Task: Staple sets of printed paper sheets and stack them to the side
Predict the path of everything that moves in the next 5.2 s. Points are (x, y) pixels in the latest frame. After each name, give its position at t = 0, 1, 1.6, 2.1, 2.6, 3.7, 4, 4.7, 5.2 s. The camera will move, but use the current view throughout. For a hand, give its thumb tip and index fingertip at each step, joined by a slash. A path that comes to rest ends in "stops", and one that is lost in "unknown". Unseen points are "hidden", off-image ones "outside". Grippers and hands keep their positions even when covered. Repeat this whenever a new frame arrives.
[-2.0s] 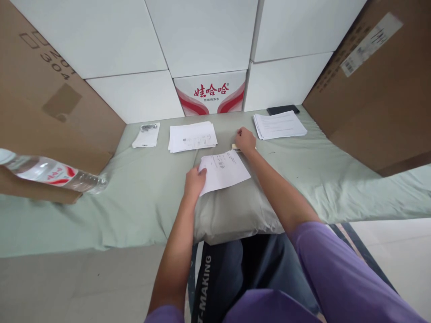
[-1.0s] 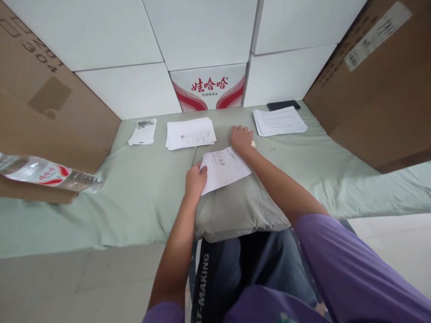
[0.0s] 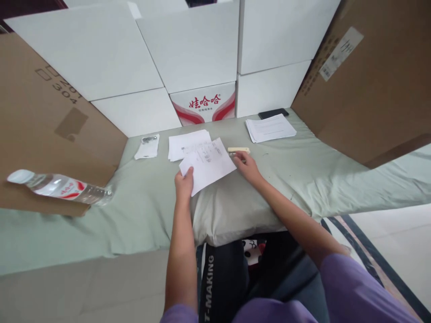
white printed paper set with tables: (207, 164) (279, 119) (271, 125) stops
left hand: (191, 168)/(191, 166) (225, 175)/(226, 173) (226, 176)/(226, 175) (226, 178)/(227, 176) (215, 170)/(214, 176) (196, 151)/(198, 153) (190, 148)/(191, 147) (189, 146)/(189, 146) (202, 150)/(203, 152)
right hand: (235, 158)/(234, 157) (284, 131)/(288, 130) (282, 133)/(279, 132) (280, 134)/(286, 132) (229, 146)/(235, 151) (209, 156)/(216, 160) (209, 156)/(217, 160) (209, 154)/(214, 157) (212, 141)/(209, 146)

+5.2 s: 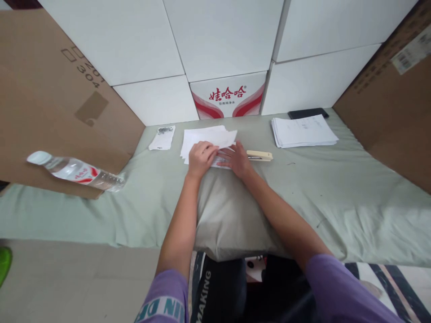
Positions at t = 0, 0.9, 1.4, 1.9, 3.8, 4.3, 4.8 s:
white printed paper set with QR code: (209, 140) (204, 147) (233, 119) (247, 112) (205, 143) (211, 151) (216, 158)
left hand: (218, 150)/(218, 151) (185, 145)/(185, 143) (178, 139)/(181, 148) (185, 152)/(183, 153) (175, 144)/(175, 139) (196, 148)/(193, 140) (202, 158)/(200, 154)
right hand: (230, 142)/(225, 146) (224, 150)/(229, 133) (251, 127)/(247, 130) (264, 121)/(260, 123) (225, 145)/(222, 138) unknown

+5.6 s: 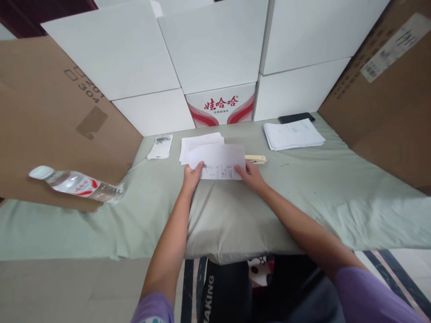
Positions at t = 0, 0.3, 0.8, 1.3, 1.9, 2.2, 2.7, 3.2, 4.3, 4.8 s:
white printed paper set with QR code: (217, 161) (216, 170) (221, 174) (222, 172) (224, 173) (224, 173) (225, 173) (224, 173) (200, 152) (221, 138)
left hand: (202, 162)/(202, 160) (200, 166)/(201, 166) (206, 169)/(205, 171) (205, 168)/(206, 170) (206, 169)/(208, 169) (207, 169)/(208, 169) (207, 169)/(208, 169) (206, 168)/(207, 169) (184, 158)/(184, 159) (189, 160)/(186, 156)
right hand: (237, 164)/(234, 163) (256, 154)/(254, 149) (252, 161)/(246, 155) (260, 156)/(254, 150) (251, 147)/(245, 143) (250, 144)/(244, 140) (248, 149)/(242, 147) (241, 147)/(237, 147) (223, 144)/(224, 148) (250, 135)/(249, 139)

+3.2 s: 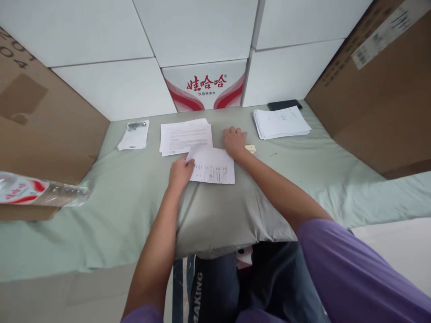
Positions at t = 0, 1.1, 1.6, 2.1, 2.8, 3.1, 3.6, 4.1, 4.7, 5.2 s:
white printed paper set with QR code: (212, 165) (184, 142) (209, 125) (295, 108) (280, 121) (284, 122) stops
white paper set with text paragraphs: (186, 135) (186, 135) (186, 135) (186, 135) (186, 135) (186, 135) (186, 135) (179, 135) (178, 136) (166, 132)
left hand: (192, 160)/(193, 160) (165, 149)/(166, 150) (172, 151)/(168, 146) (166, 152)/(166, 151) (168, 153)/(168, 151) (176, 155)/(174, 147) (183, 155)/(182, 142) (183, 153)/(184, 147) (179, 151)/(176, 145) (161, 143)/(151, 139)
right hand: (230, 136)/(226, 135) (211, 132)/(212, 137) (240, 122)/(239, 127) (315, 119)/(314, 120) (303, 124)/(304, 122) (258, 125)/(262, 114) (210, 144)/(212, 137) (213, 138)/(215, 135) (207, 140)/(205, 142) (204, 138)/(204, 141)

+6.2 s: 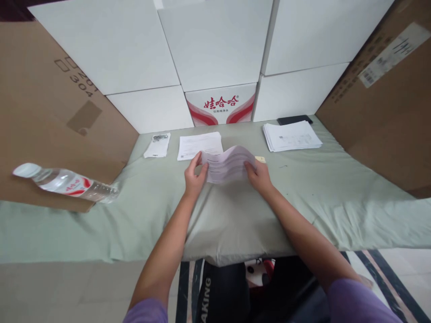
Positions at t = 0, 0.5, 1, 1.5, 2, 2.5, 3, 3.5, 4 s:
white paper set with text paragraphs: (228, 165) (234, 158) (234, 161) (235, 162) (236, 161) (239, 163) (238, 162) (231, 163) (231, 164)
left hand: (206, 164)/(201, 151) (208, 166)/(205, 155) (206, 165)/(202, 156) (206, 169)/(205, 161) (208, 167)/(209, 161) (217, 173)/(212, 173) (209, 169)/(210, 164) (212, 167)/(212, 159) (214, 167)/(213, 164)
right hand: (245, 162)/(241, 164) (248, 162)/(246, 162) (250, 164)/(249, 165) (252, 163)/(249, 162) (252, 163)/(251, 163) (254, 161)/(253, 161) (257, 159)/(258, 162) (251, 164)/(250, 164) (245, 165)/(242, 165)

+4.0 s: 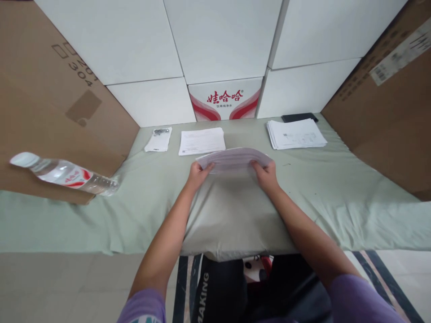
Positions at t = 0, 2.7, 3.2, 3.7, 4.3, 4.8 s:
white paper set with text paragraphs: (234, 160) (228, 178) (228, 178) (227, 177) (223, 170) (209, 147)
cream stapler: hidden (246, 158) (249, 157) (251, 154) (257, 148) (257, 148)
left hand: (216, 162)/(215, 159) (208, 176)/(214, 171) (208, 176)/(213, 173) (206, 174)/(212, 170) (201, 166)/(205, 164) (185, 155)/(185, 151)
right hand: (248, 161)/(244, 160) (249, 145)/(244, 143) (248, 148)/(245, 143) (247, 149)/(243, 143) (250, 139)/(246, 139) (226, 144)/(225, 149)

